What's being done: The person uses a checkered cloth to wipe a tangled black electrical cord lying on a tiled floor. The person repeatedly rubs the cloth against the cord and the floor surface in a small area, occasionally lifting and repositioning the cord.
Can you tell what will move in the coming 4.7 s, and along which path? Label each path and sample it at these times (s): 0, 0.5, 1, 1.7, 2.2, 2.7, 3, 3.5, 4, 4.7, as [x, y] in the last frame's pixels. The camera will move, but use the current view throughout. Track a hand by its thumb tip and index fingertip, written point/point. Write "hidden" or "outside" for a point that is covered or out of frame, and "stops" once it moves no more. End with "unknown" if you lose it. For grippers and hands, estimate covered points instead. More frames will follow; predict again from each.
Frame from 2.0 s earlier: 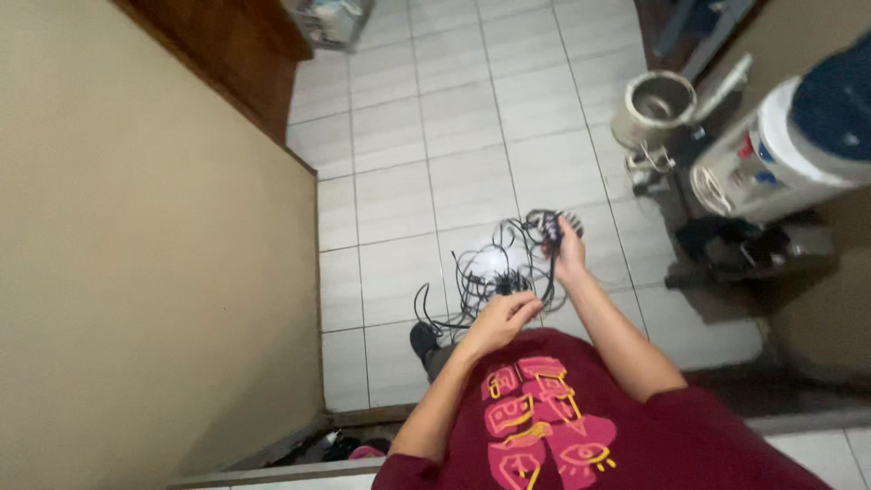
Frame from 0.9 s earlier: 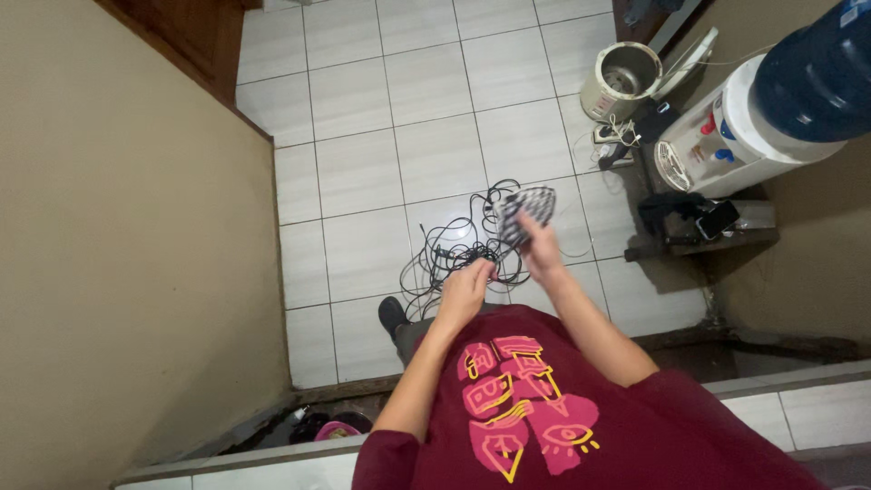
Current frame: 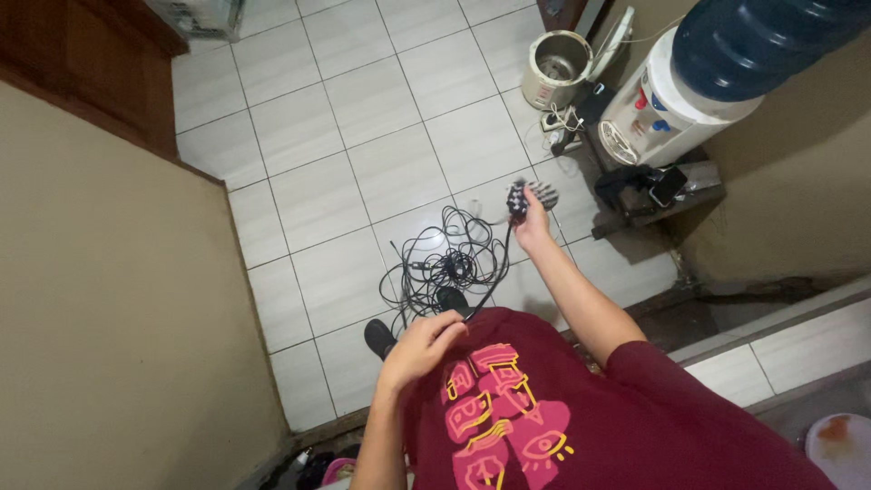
black-and-white checkered cloth: [531, 199] [471, 206] [544, 176] [524, 206] [464, 219] [531, 198] [448, 232] [498, 203] [457, 225] [485, 212]
tangled black electrical cord: [446, 265] [423, 269] [432, 271] [432, 280] [402, 294] [453, 257] [408, 261] [436, 257] [402, 283] [409, 283]
left hand: [459, 326]/[460, 331] [460, 254]/[463, 256] [466, 306]/[465, 293] [448, 306]/[451, 304] [455, 272]/[458, 279] [425, 304]/[425, 292] [438, 284]/[428, 269] [485, 321]/[485, 326] [465, 272]/[466, 276] [478, 274]/[481, 280]
right hand: [520, 185]/[514, 189] [468, 211]/[462, 215] [543, 170]/[529, 176] [519, 186]/[511, 192] [465, 216]/[458, 217] [536, 183]/[527, 187] [453, 233]/[444, 232] [500, 203]/[494, 208] [463, 226]/[456, 232] [487, 212]/[480, 220]

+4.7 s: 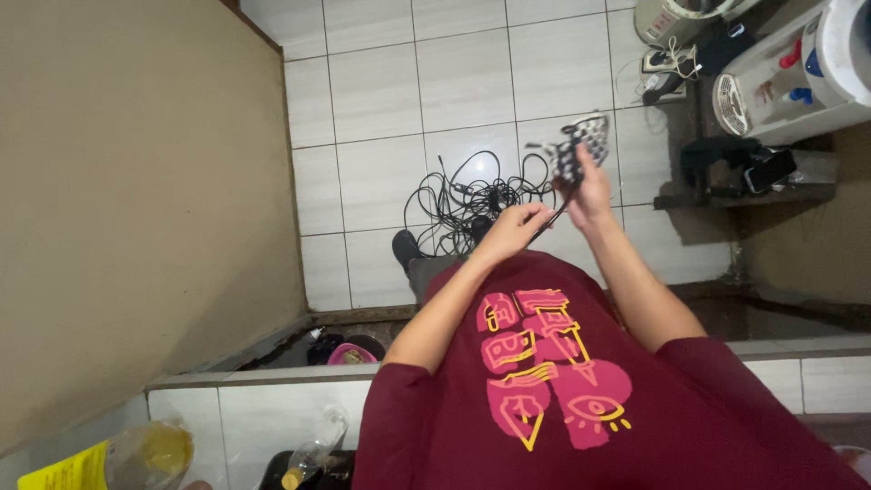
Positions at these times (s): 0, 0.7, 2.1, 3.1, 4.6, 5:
black-and-white checkered cloth: [578, 146] [592, 153] [523, 184] [576, 149] [631, 122] [580, 157]
tangled black electrical cord: [474, 201] [486, 196] [517, 222] [490, 204] [480, 223] [463, 228]
left hand: [552, 211]/[551, 218] [553, 228]/[546, 229] [493, 158]/[502, 168] [530, 208]/[527, 217] [553, 231]/[560, 209] [563, 206]/[554, 222]
right hand: [581, 146]/[569, 154] [589, 148]/[581, 148] [517, 213]/[503, 207] [584, 127]/[571, 132] [619, 121]/[607, 120] [589, 150]/[576, 148]

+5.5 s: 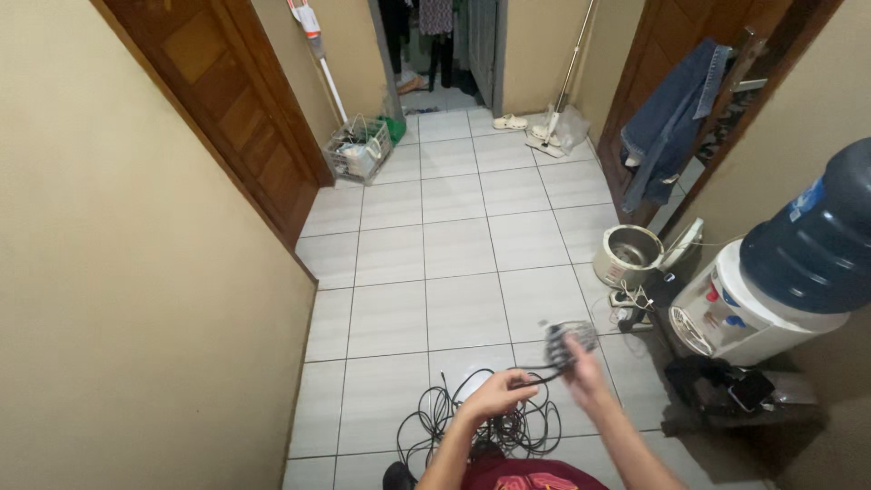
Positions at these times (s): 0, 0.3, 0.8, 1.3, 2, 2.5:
black-and-white checkered cloth: [569, 342] [563, 339] [541, 334] [584, 324] [563, 352] [502, 359]
tangled black electrical cord: [476, 419] [476, 414] [460, 424] [500, 415] [480, 394] [471, 400]
left hand: [536, 392]/[532, 398] [536, 403]/[530, 418] [519, 368]/[526, 377] [520, 403]/[518, 419] [534, 407]/[533, 423] [501, 390]/[497, 398]
right hand: [569, 336]/[560, 334] [563, 333]/[558, 330] [543, 330]/[536, 328] [583, 314]/[580, 313] [557, 336]/[556, 338] [498, 363]/[494, 372]

